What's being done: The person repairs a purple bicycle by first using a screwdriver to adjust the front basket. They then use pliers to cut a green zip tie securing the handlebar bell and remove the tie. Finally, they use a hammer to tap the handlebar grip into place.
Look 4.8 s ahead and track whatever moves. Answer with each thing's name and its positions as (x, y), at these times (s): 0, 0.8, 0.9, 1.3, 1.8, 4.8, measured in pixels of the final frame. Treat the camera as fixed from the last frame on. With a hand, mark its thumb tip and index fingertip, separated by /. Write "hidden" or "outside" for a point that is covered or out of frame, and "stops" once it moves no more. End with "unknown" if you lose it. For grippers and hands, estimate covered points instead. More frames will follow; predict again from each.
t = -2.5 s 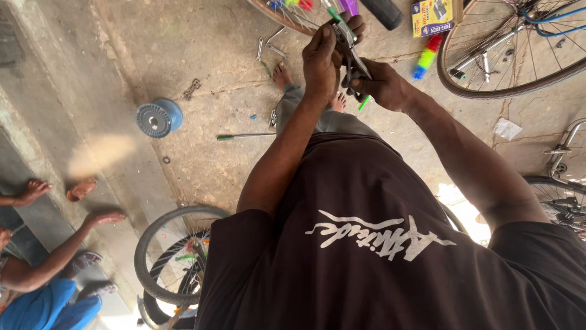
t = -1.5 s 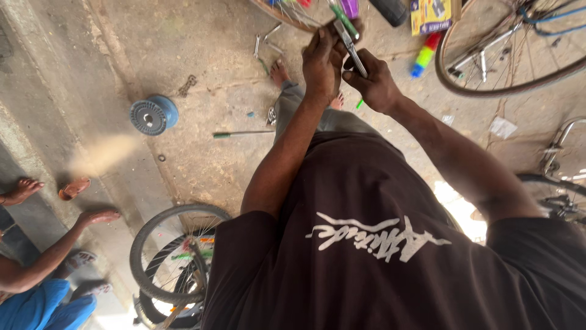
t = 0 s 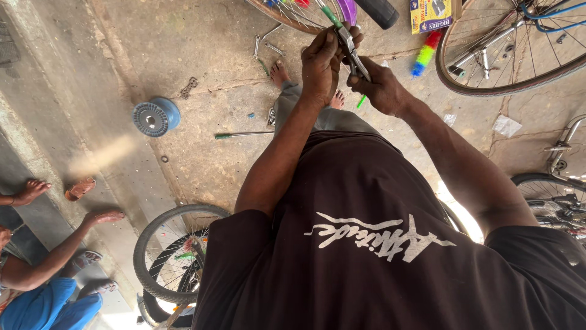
metal pliers: (353, 51) (349, 50) (349, 51) (348, 50) (357, 57) (358, 72)
left hand: (329, 35)/(346, 24) (327, 32)/(343, 19) (327, 31)/(344, 18) (321, 32)/(338, 21) (335, 40)/(352, 31) outside
right hand: (349, 78)/(348, 66) (346, 77)/(346, 49) (344, 76)/(343, 56) (346, 71)/(354, 69) stops

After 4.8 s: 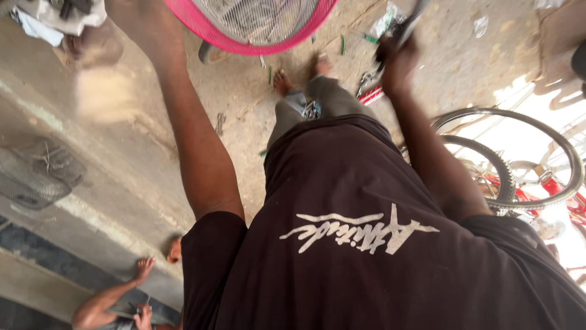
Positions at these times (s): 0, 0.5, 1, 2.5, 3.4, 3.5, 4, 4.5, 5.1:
metal pliers: (403, 29) outside outside outside outside outside outside outside outside
right hand: (388, 36)/(393, 29) outside outside outside outside outside outside outside outside

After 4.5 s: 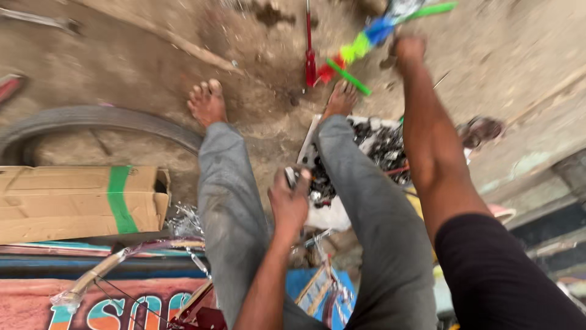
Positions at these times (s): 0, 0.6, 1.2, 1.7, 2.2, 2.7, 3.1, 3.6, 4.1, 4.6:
metal pliers: (293, 176) (290, 163) (280, 157) (271, 156) (235, 260) outside outside outside outside outside
green plastic sleeve: (349, 77) (348, 66) (333, 9) outside (314, 273) hidden hidden hidden hidden hidden
left hand: (305, 173)/(300, 173) (308, 157)/(302, 154) (296, 149)/(294, 147) (285, 144)/(285, 144) (249, 249)/(248, 225) unknown
right hand: (399, 27)/(396, 26) (362, 73)/(365, 62) outside outside (302, 261)/(300, 242) unknown

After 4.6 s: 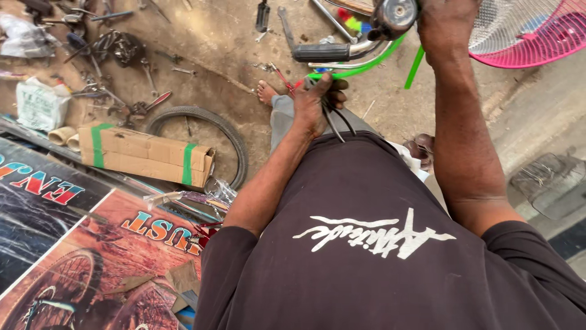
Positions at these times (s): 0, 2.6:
left hand: (326, 73)/(334, 77) (302, 76)/(308, 76)
right hand: outside outside/(445, 8)

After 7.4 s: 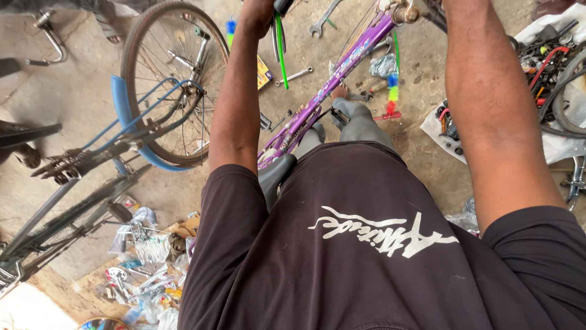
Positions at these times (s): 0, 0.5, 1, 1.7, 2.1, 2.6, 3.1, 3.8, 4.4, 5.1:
metal pliers: (277, 32) (272, 35) (274, 33) (318, 95) (349, 125) (375, 152) (369, 157) (343, 160) (327, 162) (327, 162)
green plastic sleeve: (281, 53) (279, 51) (279, 48) (337, 109) (382, 159) (397, 168) (413, 167) (388, 167) (394, 196) (356, 182)
green plastic sleeve: hidden hidden outside (307, 69) (372, 116) (404, 164) (429, 166) (391, 163) (397, 195) (358, 178)
oil bottle with red cap: (376, 88) (376, 88) (376, 88) (376, 88) (376, 88) (376, 88) (376, 88) (376, 88) (377, 92) (380, 166)
purple bicycle with pink basket: (325, 92) (325, 87) (327, 85) (277, 132) stops
left hand: outside/(273, 4) outside outside (298, 58)/(308, 49) (380, 115)/(379, 108) (378, 138)/(384, 143) (367, 143)/(375, 147) (368, 158)/(362, 156) (369, 173)/(371, 174) (362, 182)/(358, 179)

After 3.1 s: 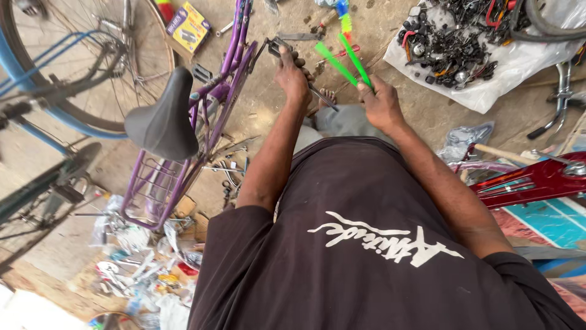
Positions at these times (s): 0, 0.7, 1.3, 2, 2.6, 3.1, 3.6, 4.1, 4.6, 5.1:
metal pliers: (300, 75) (286, 94) (277, 106) (277, 106) hidden hidden hidden hidden hidden hidden
green plastic sleeve: (339, 66) (327, 86) (354, 131) (297, 111) (277, 153) (271, 182) (302, 156) (256, 176) (267, 122) (282, 35)
green plastic sleeve: (355, 60) (329, 79) (357, 129) (298, 106) (280, 147) (268, 174) (297, 153) (256, 166) (263, 117) (288, 28)
oil bottle with red cap: (319, 21) (319, 21) (324, 22) (306, 77) (324, 142) (337, 157) (345, 158) (344, 151) (398, 23) hidden
left hand: (283, 49)/(298, 56) (295, 73)/(291, 75) (327, 113)/(331, 114) (303, 110)/(299, 108) (291, 144)/(279, 138) (296, 151)/(288, 144) (311, 161)/(307, 148) (303, 141)/(299, 130) (303, 75)/(296, 63) outside
right hand: (359, 86)/(360, 90) (332, 91)/(329, 95) (340, 33)/(332, 20) (321, 87)/(311, 69) (333, 142)/(325, 105) (337, 157)/(340, 125) (349, 157)/(350, 124) (345, 148)/(351, 119) outside unknown

